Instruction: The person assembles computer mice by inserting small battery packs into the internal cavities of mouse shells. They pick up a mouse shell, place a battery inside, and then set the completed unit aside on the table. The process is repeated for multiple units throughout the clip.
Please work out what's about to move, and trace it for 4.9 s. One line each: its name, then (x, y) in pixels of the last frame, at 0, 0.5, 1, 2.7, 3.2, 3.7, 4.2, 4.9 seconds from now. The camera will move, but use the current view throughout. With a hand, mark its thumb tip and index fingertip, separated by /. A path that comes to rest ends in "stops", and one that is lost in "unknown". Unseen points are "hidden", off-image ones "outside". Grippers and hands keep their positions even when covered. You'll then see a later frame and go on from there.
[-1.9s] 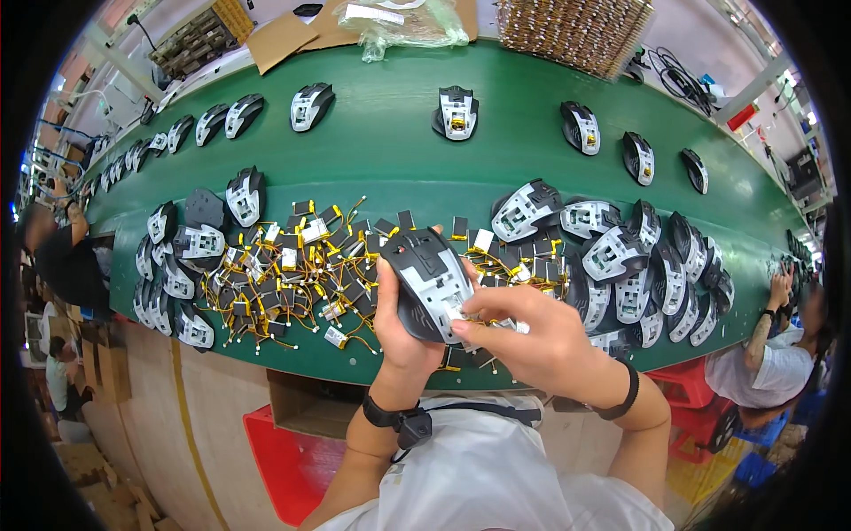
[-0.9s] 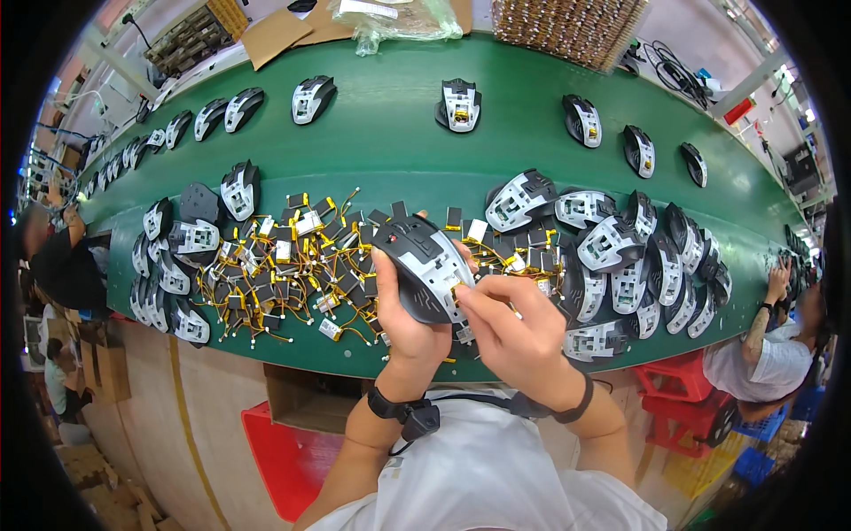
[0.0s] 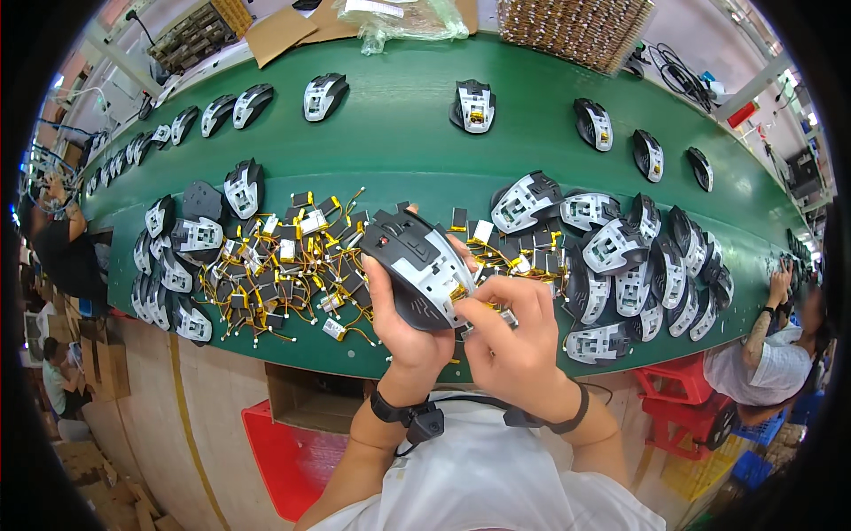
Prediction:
black and silver mouse shell: (420, 269) (418, 262) (415, 132) (457, 124) stops
black and silver mouse shell: (324, 97) (324, 97) (324, 97) (433, 242) (417, 260) (412, 268) (420, 285) (426, 290)
small battery pack with yellow tape: (455, 292) (450, 288) (418, 148) (470, 136) stops
left hand: (357, 258)/(418, 210) (358, 244)/(428, 201) (424, 116)/(418, 125) (404, 245)/(429, 224) (430, 271)/(443, 217) (348, 246)/(433, 211) (364, 247)/(445, 219) (384, 244)/(466, 231)
right hand: (482, 327)/(460, 298) (485, 323)/(458, 300) (513, 311)/(513, 290) (511, 287)/(506, 277) (493, 288)/(490, 277) (495, 306)/(500, 298) (488, 334)/(479, 315) (501, 343)/(484, 320)

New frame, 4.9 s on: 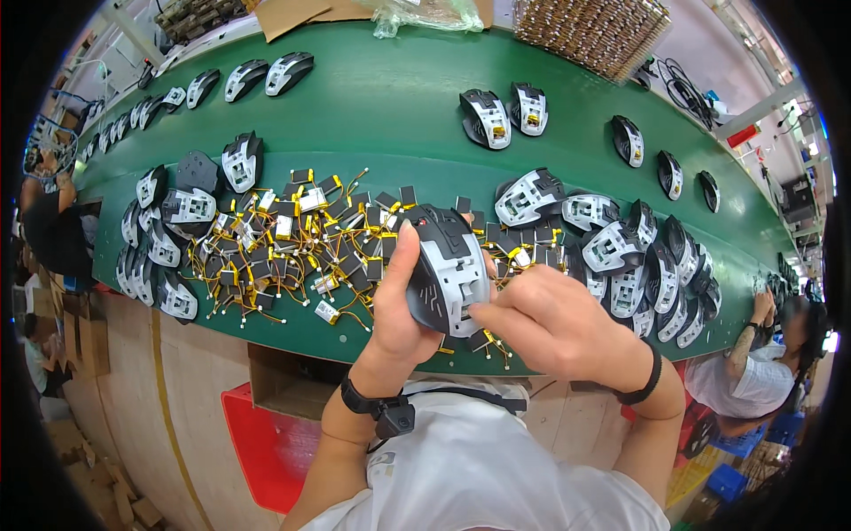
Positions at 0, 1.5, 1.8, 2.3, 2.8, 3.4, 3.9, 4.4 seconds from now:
black and silver mouse shell: (443, 271) (441, 267) (435, 255) (429, 247) (435, 244) (443, 253) (447, 251) (431, 241)
small battery pack with yellow tape: hidden hidden (528, 270) (537, 275) (481, 279) (476, 294) (480, 282) (469, 260)
left hand: (393, 224)/(475, 220) (396, 303)/(453, 202) (374, 257)/(442, 198) (357, 241)/(434, 189) (372, 218)/(449, 195) (383, 223)/(465, 200) (380, 223)/(460, 196) (363, 229)/(434, 192)
right hand: (505, 333)/(492, 308) (473, 326)/(455, 327) (520, 285)/(528, 251) (502, 288)/(528, 248) (494, 314)/(476, 282) (482, 313)/(492, 292) (485, 310)/(491, 284) (463, 306)/(466, 271)

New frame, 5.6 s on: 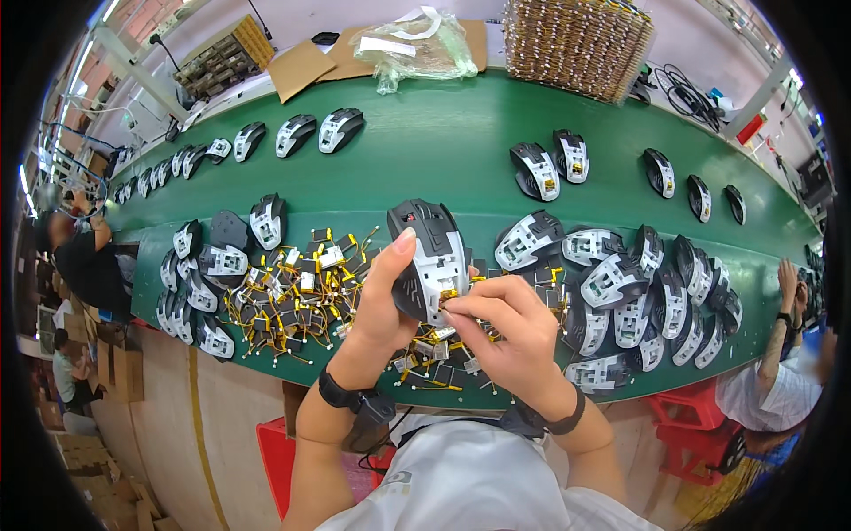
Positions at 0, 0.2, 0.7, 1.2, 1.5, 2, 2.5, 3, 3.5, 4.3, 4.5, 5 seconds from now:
black and silver mouse shell: (427, 262) (447, 260) (442, 189) (465, 171) stops
black and silver mouse shell: (340, 130) (340, 130) (340, 130) (340, 130) (356, 125) (353, 124) (454, 292) (465, 301) (458, 311) (458, 311) (463, 317) (432, 286)
small battery pack with yellow tape: (448, 295) (465, 289) (446, 202) (454, 181) stops
small battery pack with yellow tape: hidden hidden hidden hidden hidden (527, 301) (526, 330) hidden hidden hidden hidden (514, 326)
left hand: (402, 234)/(446, 236) (407, 233)/(448, 231) (424, 160)/(435, 167) (367, 118)/(340, 100) (371, 137)/(335, 119) (364, 108)/(361, 113) (441, 278)/(462, 259) (459, 315)/(457, 279) (481, 345)/(452, 286) (474, 340)/(450, 289) (490, 349)/(460, 297) (414, 280)/(439, 248)
right hand: (452, 316)/(458, 305) (466, 315)/(463, 296) (530, 323)/(531, 294) (557, 321)/(558, 305) (529, 315)/(532, 310) (544, 305)/(546, 301) (550, 310)/(545, 308) (514, 338)/(523, 338) (505, 329)/(518, 334) (501, 333)/(497, 317) (502, 332)/(494, 322) (518, 349)/(525, 320)

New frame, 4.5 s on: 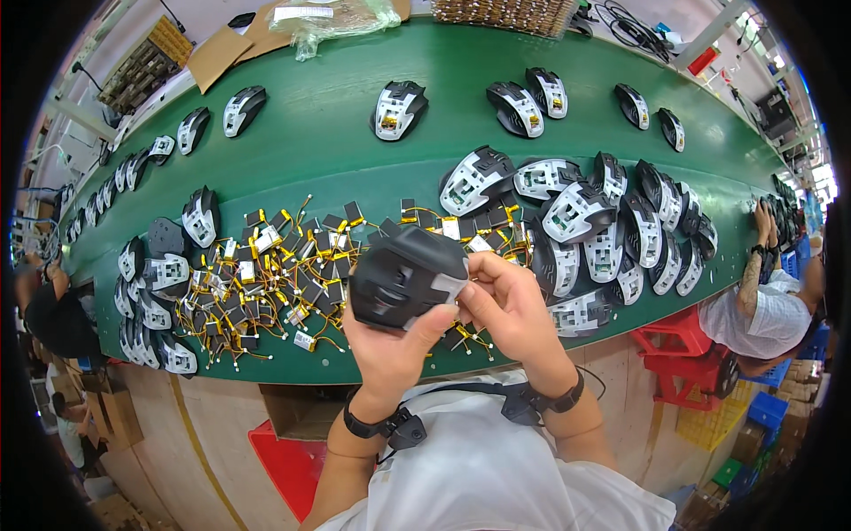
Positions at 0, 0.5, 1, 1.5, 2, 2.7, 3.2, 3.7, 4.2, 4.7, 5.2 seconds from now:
black and silver mouse shell: (407, 277) (363, 247) (376, 247) (397, 246) (380, 242) (396, 246) (392, 246) (387, 240) (393, 241) (386, 247) (380, 147)
small battery pack with yellow tape: hidden (471, 278) (494, 281) (495, 240) (436, 266) (437, 280) (430, 274) (422, 252) (436, 257) (417, 281) (381, 167)
left hand: (448, 309)/(402, 256) (345, 246)/(371, 204) (374, 243)/(378, 207) (386, 243)/(397, 215) (382, 244)/(374, 218) (403, 250)/(396, 226) (396, 241)/(399, 223) (370, 223)/(402, 213) (384, 229)/(404, 215) (387, 241)/(389, 220) (399, 121)/(374, 118)
right hand: (460, 287)/(449, 276) (482, 302)/(484, 268) (477, 292)/(475, 253) (502, 248)/(486, 211) (450, 271)/(459, 260) (448, 286)/(458, 273) (452, 289)/(453, 273) (455, 295)/(430, 258) (465, 286)/(447, 258) (429, 287)/(433, 224) (492, 262)/(495, 231)

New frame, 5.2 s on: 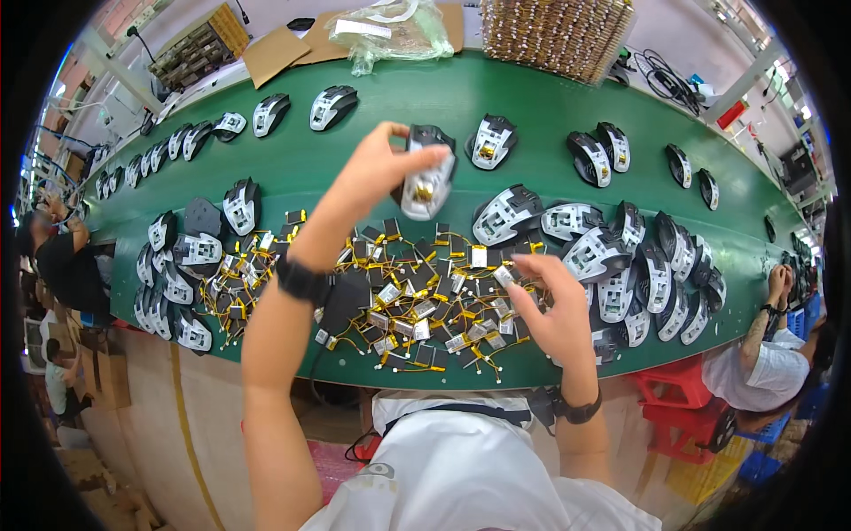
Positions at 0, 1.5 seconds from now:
black and silver mouse shell: (424, 173) (436, 155)
small battery pack with yellow tape: (423, 191) (429, 169)
left hand: (444, 152)/(420, 145) (363, 96)/(344, 98)
right hand: (512, 290)/(517, 262) (467, 248)/(457, 248)

